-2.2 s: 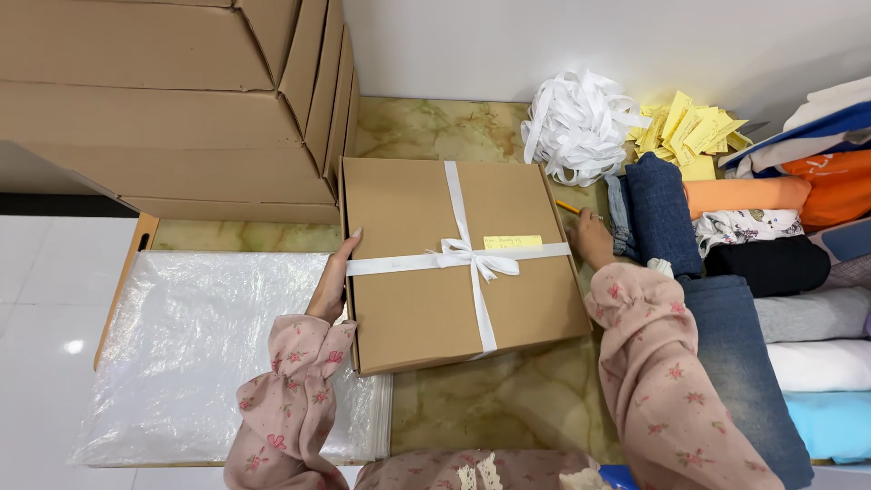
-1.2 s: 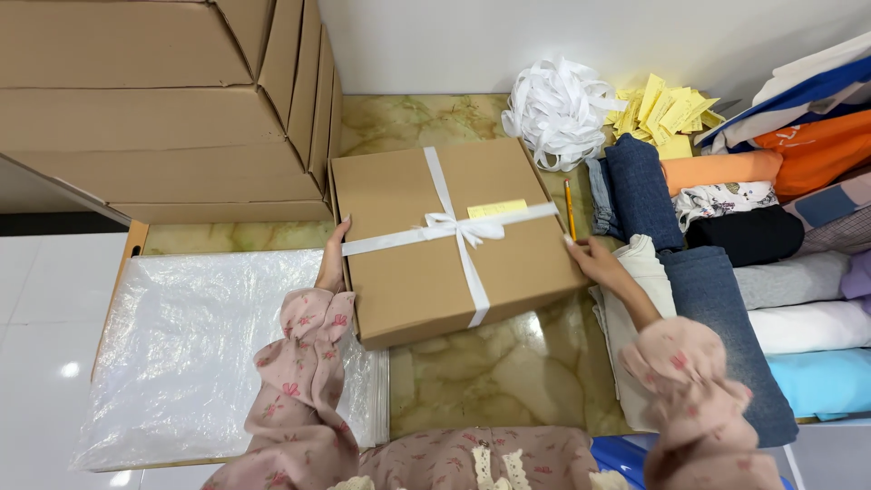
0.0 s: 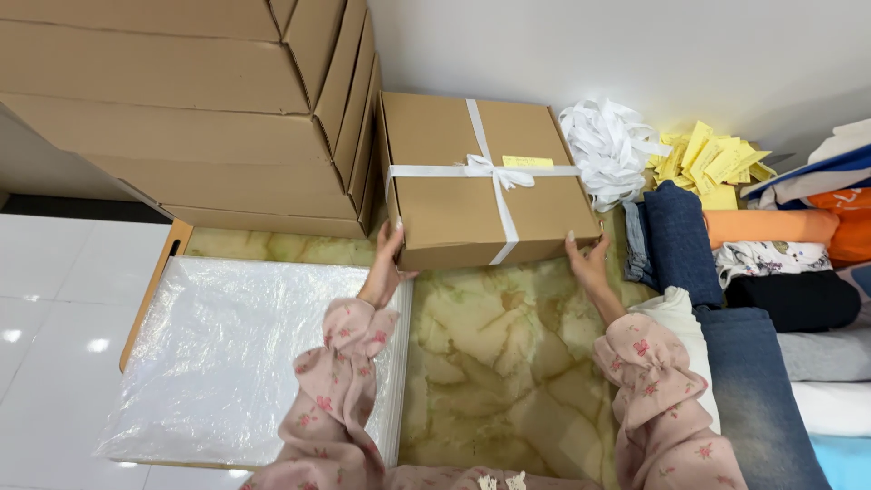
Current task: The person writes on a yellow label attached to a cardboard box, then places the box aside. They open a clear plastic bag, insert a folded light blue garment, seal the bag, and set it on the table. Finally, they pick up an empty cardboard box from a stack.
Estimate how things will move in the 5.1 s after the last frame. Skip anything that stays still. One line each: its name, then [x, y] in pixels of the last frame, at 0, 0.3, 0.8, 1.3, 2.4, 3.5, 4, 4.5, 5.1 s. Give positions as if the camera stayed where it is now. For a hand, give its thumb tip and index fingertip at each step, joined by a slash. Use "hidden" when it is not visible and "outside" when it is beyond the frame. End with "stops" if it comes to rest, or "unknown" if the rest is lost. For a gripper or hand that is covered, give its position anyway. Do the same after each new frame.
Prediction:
cardboard box with white ribbon and yellow label: [489, 177] [475, 156] [465, 165] stops
left hand: [403, 218]/[386, 219] [398, 207]/[366, 222] [376, 206]/[367, 234] [410, 222]/[384, 210] [404, 352]/[377, 340] [389, 339]/[382, 343] [391, 328]/[379, 342] [392, 326]/[377, 340] [382, 336]/[377, 344]
right hand: [563, 227]/[598, 227] [539, 224]/[578, 227] [519, 222]/[562, 225] [506, 240]/[517, 208] [561, 327]/[573, 305] [498, 330]/[496, 315] [482, 341]/[479, 329] [474, 344]/[470, 333] [451, 349]/[448, 338]

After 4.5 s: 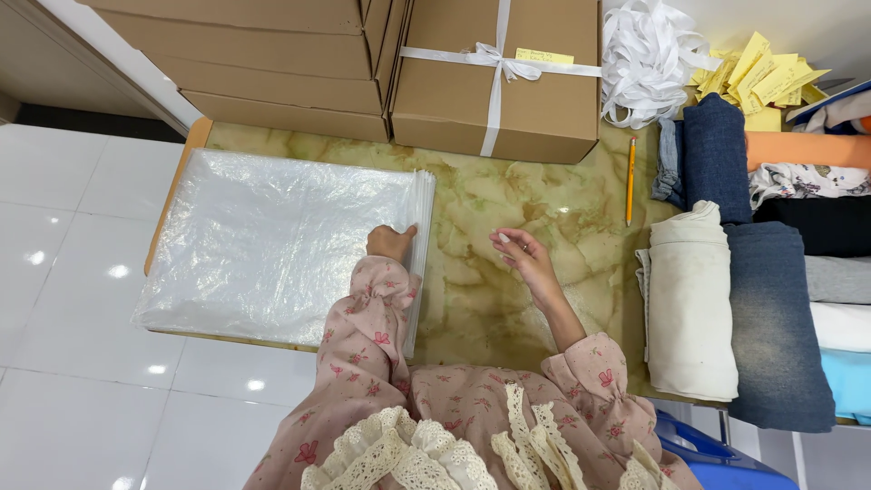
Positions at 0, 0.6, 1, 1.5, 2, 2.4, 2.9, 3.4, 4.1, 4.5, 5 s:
clear plastic zip bag: [288, 249] [292, 249] [396, 228] [397, 246] [386, 240] [376, 239] [370, 240] [383, 247] [391, 253] [393, 254] [398, 255]
left hand: [416, 231]/[401, 245] [405, 243]/[400, 251] [491, 208]/[498, 214] [514, 293]/[500, 240] [477, 230]/[482, 227] [459, 228]/[460, 238] [408, 215]/[416, 227] [345, 211]/[359, 226] [478, 212]/[470, 223] [481, 218]/[477, 227] [493, 237]/[480, 236]
right hand: [502, 238]/[498, 231] [480, 239]/[476, 233] [495, 217]/[492, 201] [509, 218]/[527, 202] [483, 224]/[479, 215] [464, 227]/[463, 235] [476, 211]/[476, 211] [536, 192]/[570, 167] [474, 225]/[465, 223] [485, 234]/[477, 233] [499, 246]/[487, 235]

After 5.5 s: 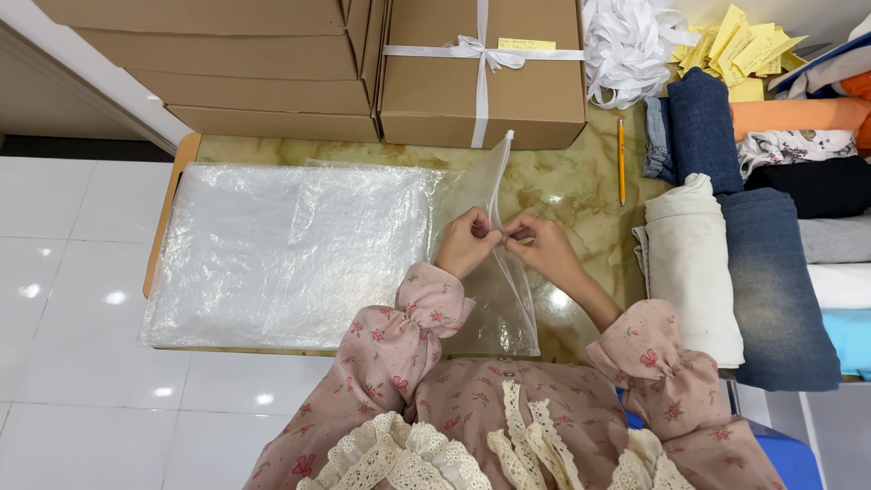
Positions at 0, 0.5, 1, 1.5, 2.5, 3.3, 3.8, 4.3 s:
clear plastic zip bag: [401, 255] [415, 255] [445, 244] [443, 243] [441, 238] [453, 244] stops
rolled light blue garment: [849, 340] [849, 340] [849, 340] [849, 340] [866, 343] outside outside [831, 266]
left hand: [496, 236]/[487, 234] [512, 238]/[505, 240] [522, 227]/[516, 230] [517, 227]/[527, 229] [543, 222]/[528, 226] [544, 229]/[535, 230] [545, 229]/[538, 232] [539, 236]/[531, 229]
right hand: [504, 243]/[503, 232] [520, 254]/[517, 239] [535, 249]/[533, 226] [678, 266]/[709, 239] [829, 313]/outside outside/[866, 362] outside/[870, 343] [858, 259]/[794, 259]

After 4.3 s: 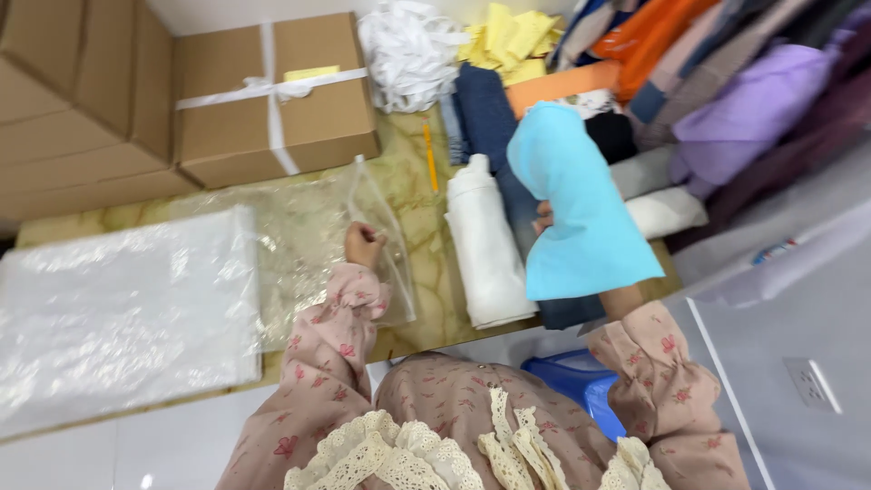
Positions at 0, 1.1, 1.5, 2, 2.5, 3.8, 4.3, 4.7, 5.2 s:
clear plastic zip bag: [293, 261] [286, 268] [292, 264] [296, 254] [326, 262] [319, 181] [312, 187] [307, 195] [296, 209]
rolled light blue garment: [578, 201] [391, 241] [407, 227] [419, 261] [362, 250] [371, 217] [316, 216] [303, 171] [268, 184]
left hand: [383, 235]/[373, 230] [390, 253]/[369, 236] [377, 246]/[372, 241] [368, 238]/[364, 236] [413, 258]/[410, 252] [269, 241]/[217, 251] [309, 263]/[309, 266] [284, 275]/[284, 271] [266, 228]/[265, 237]
right hand: [587, 192]/[569, 203] [391, 214]/[407, 235] [411, 205]/[418, 219] [394, 260]/[403, 224] [381, 231]/[377, 249] [375, 194]/[388, 199] [323, 192]/[320, 204] [297, 147]/[311, 155] [258, 162]/[279, 169]

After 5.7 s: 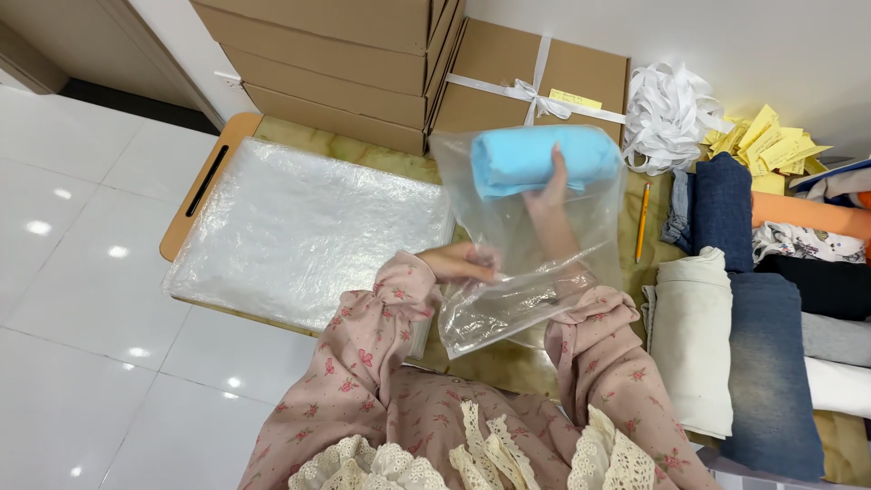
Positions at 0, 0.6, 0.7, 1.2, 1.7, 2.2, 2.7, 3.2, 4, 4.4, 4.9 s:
clear plastic zip bag: [528, 231] [535, 263] [531, 274] [532, 280] [541, 319] [541, 321] [552, 332] [541, 331] [532, 321] [533, 337] [538, 342]
rolled light blue garment: [544, 161] [543, 201] [542, 214] [541, 215] [538, 231] stops
left hand: [496, 275]/[503, 266] [503, 268]/[506, 257] [493, 272]/[499, 266] [492, 278]/[484, 278] [473, 295]/[461, 307] [462, 348]/[463, 348] [450, 340]/[449, 349] [435, 341]/[431, 352] outside/[596, 449] [647, 474]/[639, 487] [623, 447]/[620, 451]
right hand: [559, 135]/[551, 139] [545, 170]/[562, 206] [553, 186]/[557, 207] [548, 208]/[550, 221] [599, 358]/[598, 329] [717, 419]/[678, 410] [696, 425]/[702, 437] [648, 427]/[655, 440] [630, 441]/[623, 455] [632, 459]/[634, 474] [630, 452]/[645, 478]

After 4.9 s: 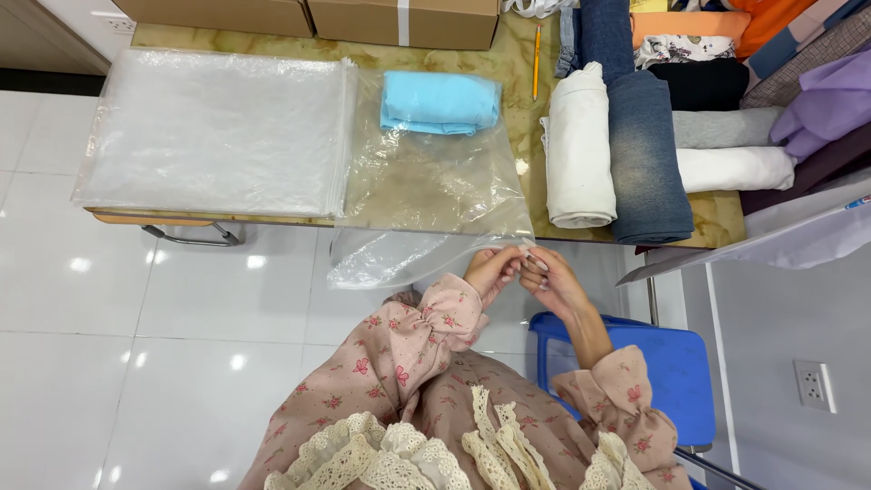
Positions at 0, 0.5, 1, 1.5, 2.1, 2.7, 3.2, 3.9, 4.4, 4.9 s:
clear plastic zip bag: [435, 177] [447, 167] [446, 173] [451, 187] [439, 163] [445, 169] [453, 71] [439, 127] [447, 123] [449, 122]
rolled light blue garment: [440, 103] [440, 103] [440, 103] [440, 103] [442, 114] [453, 129] [473, 43] [455, 119] [456, 111] [460, 103]
left hand: [524, 251]/[524, 257] [434, 229]/[433, 232] [339, 256]/[341, 264] [371, 225]/[370, 224] [359, 170]/[360, 174] [350, 117]/[349, 132] outside/[348, 8] [369, 116]/[360, 136] [392, 100]/[395, 95] [378, 105]/[365, 84]
right hand: [525, 248]/[539, 265] [567, 234]/[584, 255] [575, 236]/[596, 256] [525, 201]/[518, 205] [512, 163]/[513, 170] [534, 129]/[535, 133] [564, 30]/[567, 39] [511, 123]/[523, 146] [516, 124]/[515, 114] [524, 110]/[542, 103]

